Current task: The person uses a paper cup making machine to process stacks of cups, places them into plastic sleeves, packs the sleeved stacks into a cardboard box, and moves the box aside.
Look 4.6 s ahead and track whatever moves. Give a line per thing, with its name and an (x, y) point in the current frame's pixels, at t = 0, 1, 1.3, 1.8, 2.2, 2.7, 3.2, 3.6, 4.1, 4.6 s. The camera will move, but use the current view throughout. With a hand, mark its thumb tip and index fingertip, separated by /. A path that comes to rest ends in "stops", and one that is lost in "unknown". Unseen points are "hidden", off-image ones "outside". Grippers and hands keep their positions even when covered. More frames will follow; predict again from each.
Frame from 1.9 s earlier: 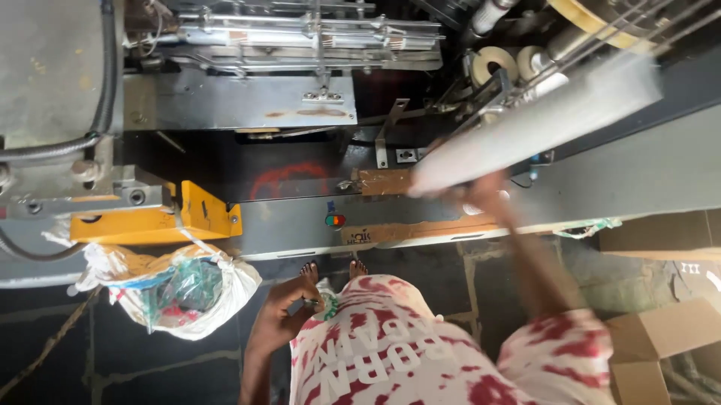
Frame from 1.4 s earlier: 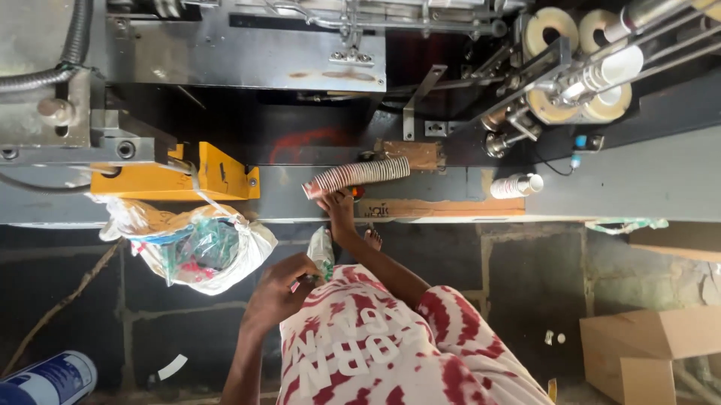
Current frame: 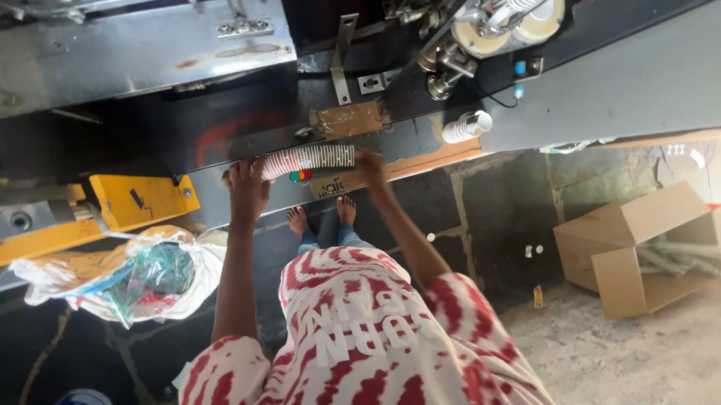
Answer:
long stack of printed paper cups: (295, 160) (342, 143) (336, 145) (358, 126) (349, 144) (346, 173) (344, 174) (367, 130) (350, 159) (260, 167)
left hand: (273, 182)/(262, 155) (309, 210)/(316, 167) (311, 202)/(311, 164) (306, 203)/(304, 162) (329, 201)/(311, 161) (332, 215)/(338, 171) (312, 209)/(344, 178) (315, 215)/(336, 186) (340, 204)/(323, 165) (243, 188)/(247, 159)
right hand: (368, 158)/(368, 154) (338, 162)/(342, 126) (333, 154)/(340, 128) (348, 137)/(366, 109) (348, 154)/(357, 130) (366, 178)/(339, 137) (351, 197)/(337, 154) (367, 139)/(387, 112) (352, 169)/(357, 140) (304, 146)/(310, 138)

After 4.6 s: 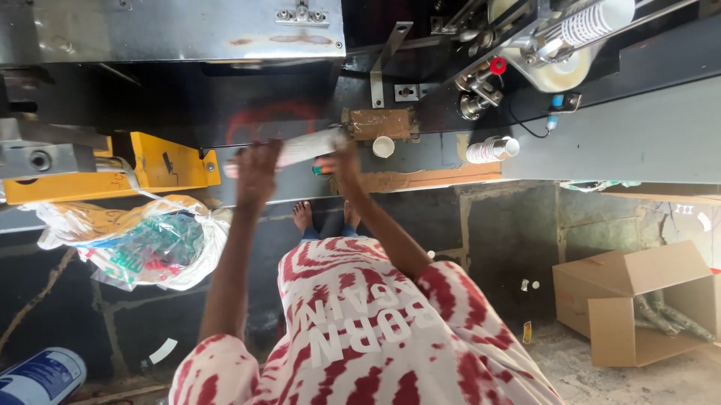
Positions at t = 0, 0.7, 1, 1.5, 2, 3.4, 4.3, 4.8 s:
long stack of printed paper cups: (288, 153) (264, 158) stops
white paper cup: (508, 147) (511, 150) (533, 150) (531, 144) (382, 178) hidden hidden hidden
left hand: (270, 170)/(280, 142) (270, 180)/(258, 149) (276, 186)/(260, 156) (284, 194)/(271, 169) (345, 176)/(366, 172) (259, 192)/(241, 170) (182, 231)/(174, 244) (197, 251)/(195, 249)
right hand: (336, 139)/(343, 132) (498, 151)/(543, 156) (523, 151)/(548, 155) (519, 143)/(537, 140) (383, 185)/(401, 158) (326, 180)/(316, 157) (322, 218)/(316, 203) (204, 256)/(186, 213)

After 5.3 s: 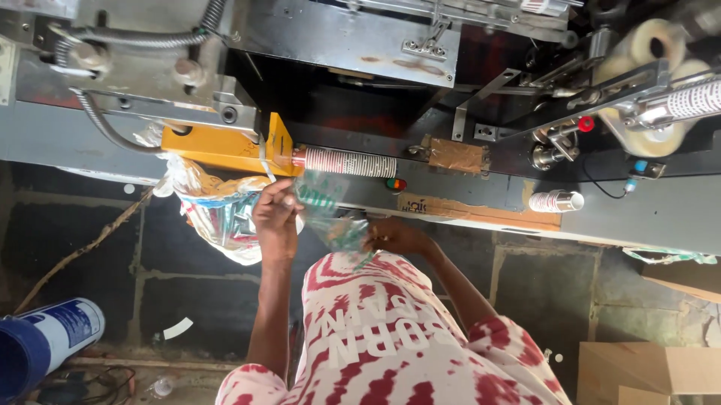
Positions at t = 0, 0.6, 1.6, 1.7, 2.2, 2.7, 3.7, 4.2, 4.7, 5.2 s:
long stack of printed paper cups: (346, 162) (346, 162) (346, 162) (346, 162) (346, 162) (346, 162) (396, 219) (401, 218) (372, 234) (411, 228)
clear plastic sleeve with green print: (330, 211) (394, 215) (437, 229) (436, 228) (441, 242) (414, 257) (362, 200) (339, 193) (348, 209) (410, 225)
left hand: (291, 198)/(285, 183) (386, 206)/(386, 187) (432, 215)/(430, 214) (434, 212)/(432, 211) (441, 299)/(439, 302) (400, 249)/(408, 250) (361, 179)/(372, 149) (325, 170)/(332, 150) (350, 233)/(379, 216) (413, 237)/(422, 218)
right hand: (369, 250)/(366, 247) (405, 206)/(402, 209) (459, 213)/(452, 221) (456, 216)/(451, 224) (461, 296)/(462, 294) (427, 270)/(438, 266) (396, 192)/(397, 173) (402, 195)/(406, 171) (387, 261)/(381, 227) (404, 231)/(402, 207)

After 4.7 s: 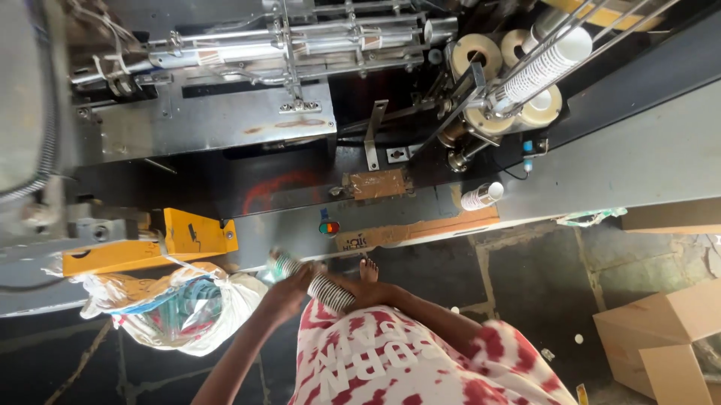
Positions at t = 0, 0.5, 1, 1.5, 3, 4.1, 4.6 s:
long stack of printed paper cups: (315, 285) (347, 267) (357, 257) (320, 278) hidden (380, 274) (405, 266)
clear plastic sleeve with green print: (284, 268) (347, 265) (360, 253) (324, 277) hidden (382, 270) (407, 264)
left hand: (293, 290)/(316, 265) (348, 276)/(351, 255) (364, 276)/(361, 261) (343, 261)/(343, 256) (375, 265)/(383, 256) (368, 260)/(374, 242) (394, 270)/(393, 255)
right hand: (337, 306)/(324, 275) (345, 272)/(339, 249) (377, 226)/(373, 234) (362, 259)/(358, 254) (372, 268)/(369, 243) (377, 259)/(383, 255) (394, 266)/(387, 260)

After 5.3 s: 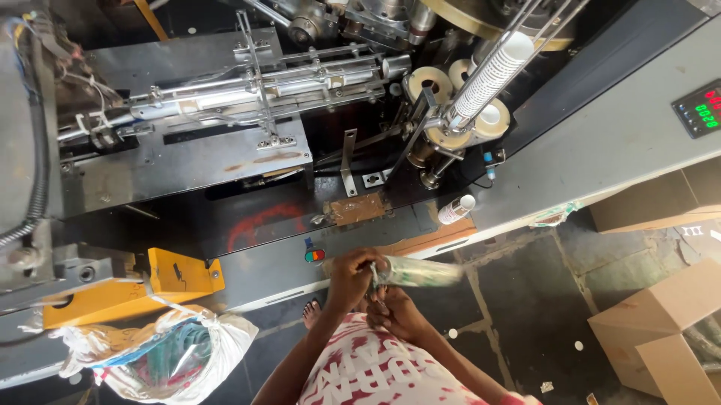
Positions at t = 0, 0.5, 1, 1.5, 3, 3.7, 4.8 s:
long stack of printed paper cups: (415, 272) (413, 308) (379, 290) (385, 275) (372, 286) (379, 299) hidden
clear plastic sleeve with green print: (412, 272) (413, 308) (379, 290) (389, 274) (372, 282) (384, 291) hidden
left hand: (368, 263)/(374, 256) (370, 265)/(377, 250) (352, 269)/(358, 254) (351, 269)/(351, 259) (365, 270)/(370, 267) (402, 280)/(401, 285) (194, 376)/(185, 373)
right hand: (380, 288)/(378, 292) (390, 257)/(384, 255) (365, 262)/(365, 254) (355, 274)/(353, 266) (377, 263)/(383, 270) (410, 272)/(425, 258) (354, 287)/(354, 287)

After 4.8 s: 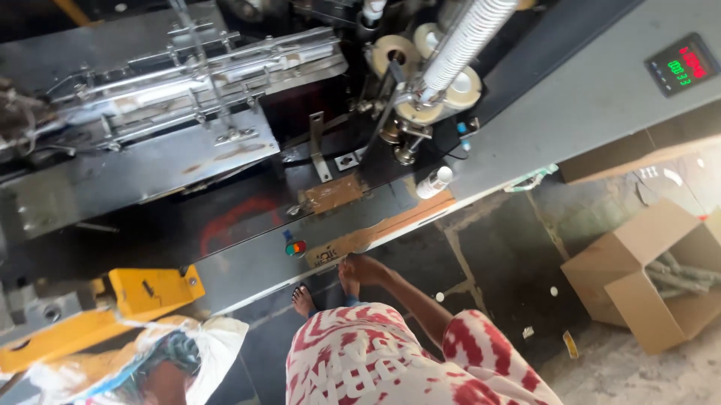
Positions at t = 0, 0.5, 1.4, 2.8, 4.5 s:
clear plastic sleeve with green print: (175, 354) (160, 365) (291, 270) (350, 272) (306, 297)
long stack of printed paper cups: (465, 43) (465, 43) (465, 43) (465, 43) (482, 24)
left hand: (190, 387)/(180, 386) (169, 364)/(173, 369) (269, 311)/(273, 313) (335, 262)/(330, 261) (343, 320)/(342, 309)
right hand: (343, 275)/(342, 276) (304, 302)/(303, 298) (321, 218)/(322, 227) (354, 269)/(361, 265) (434, 71)/(456, 33)

